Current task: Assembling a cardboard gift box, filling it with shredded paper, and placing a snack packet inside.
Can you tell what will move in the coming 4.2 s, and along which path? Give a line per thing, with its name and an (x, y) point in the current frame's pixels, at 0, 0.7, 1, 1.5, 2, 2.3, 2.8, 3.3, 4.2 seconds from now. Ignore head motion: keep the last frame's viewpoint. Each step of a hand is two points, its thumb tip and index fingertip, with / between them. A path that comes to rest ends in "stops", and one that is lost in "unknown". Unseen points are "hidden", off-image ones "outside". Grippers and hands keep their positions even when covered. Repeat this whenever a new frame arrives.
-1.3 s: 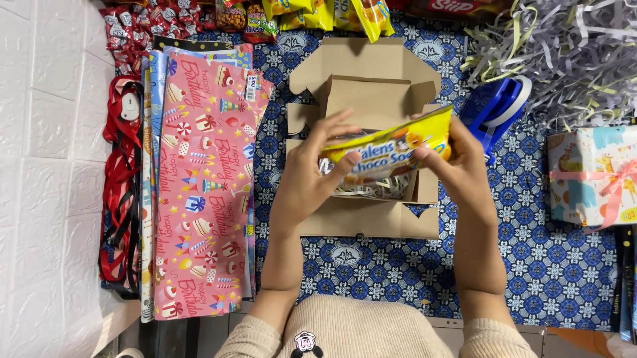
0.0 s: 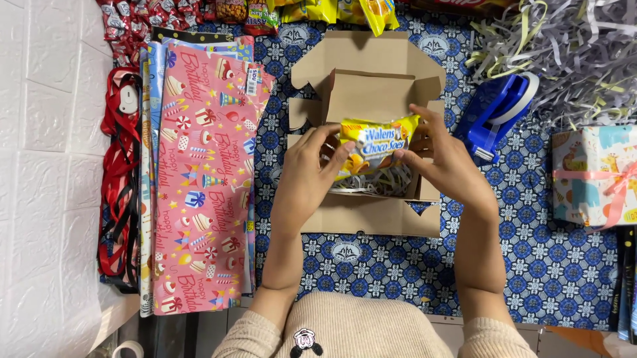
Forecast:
yellow Walens Choco Soes snack packet: (376, 147) (373, 150) (370, 155) (372, 157) (371, 156) (371, 157) stops
left hand: (350, 141)/(343, 128) (362, 159)/(329, 129) (362, 163)/(336, 134) (364, 163)/(341, 138) (362, 161)/(340, 137) (364, 162)/(338, 137) (366, 160)/(337, 138) (368, 162)/(337, 137) (360, 172)/(350, 139)
right hand: (397, 155)/(412, 107) (400, 153)/(409, 129) (397, 159)/(405, 135) (389, 174)/(404, 139) (391, 184)/(402, 138) (387, 186)/(400, 142) (385, 184)/(398, 144) (382, 183)/(397, 147) (373, 184)/(365, 155)

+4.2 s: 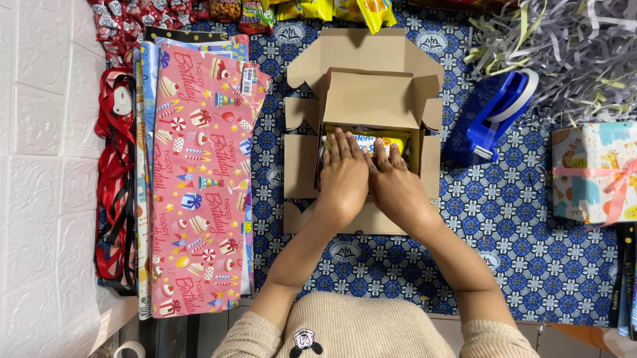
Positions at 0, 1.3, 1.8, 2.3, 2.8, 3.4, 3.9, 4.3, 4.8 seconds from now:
left hand: (358, 170)/(348, 137) (361, 175)/(353, 139) (354, 135)/(346, 113) (333, 138)/(331, 126) stops
right hand: (371, 182)/(363, 153) (382, 186)/(375, 154) (369, 178)/(363, 159) (360, 180)/(358, 180) (358, 177)/(356, 173) (361, 170)/(351, 149) stops

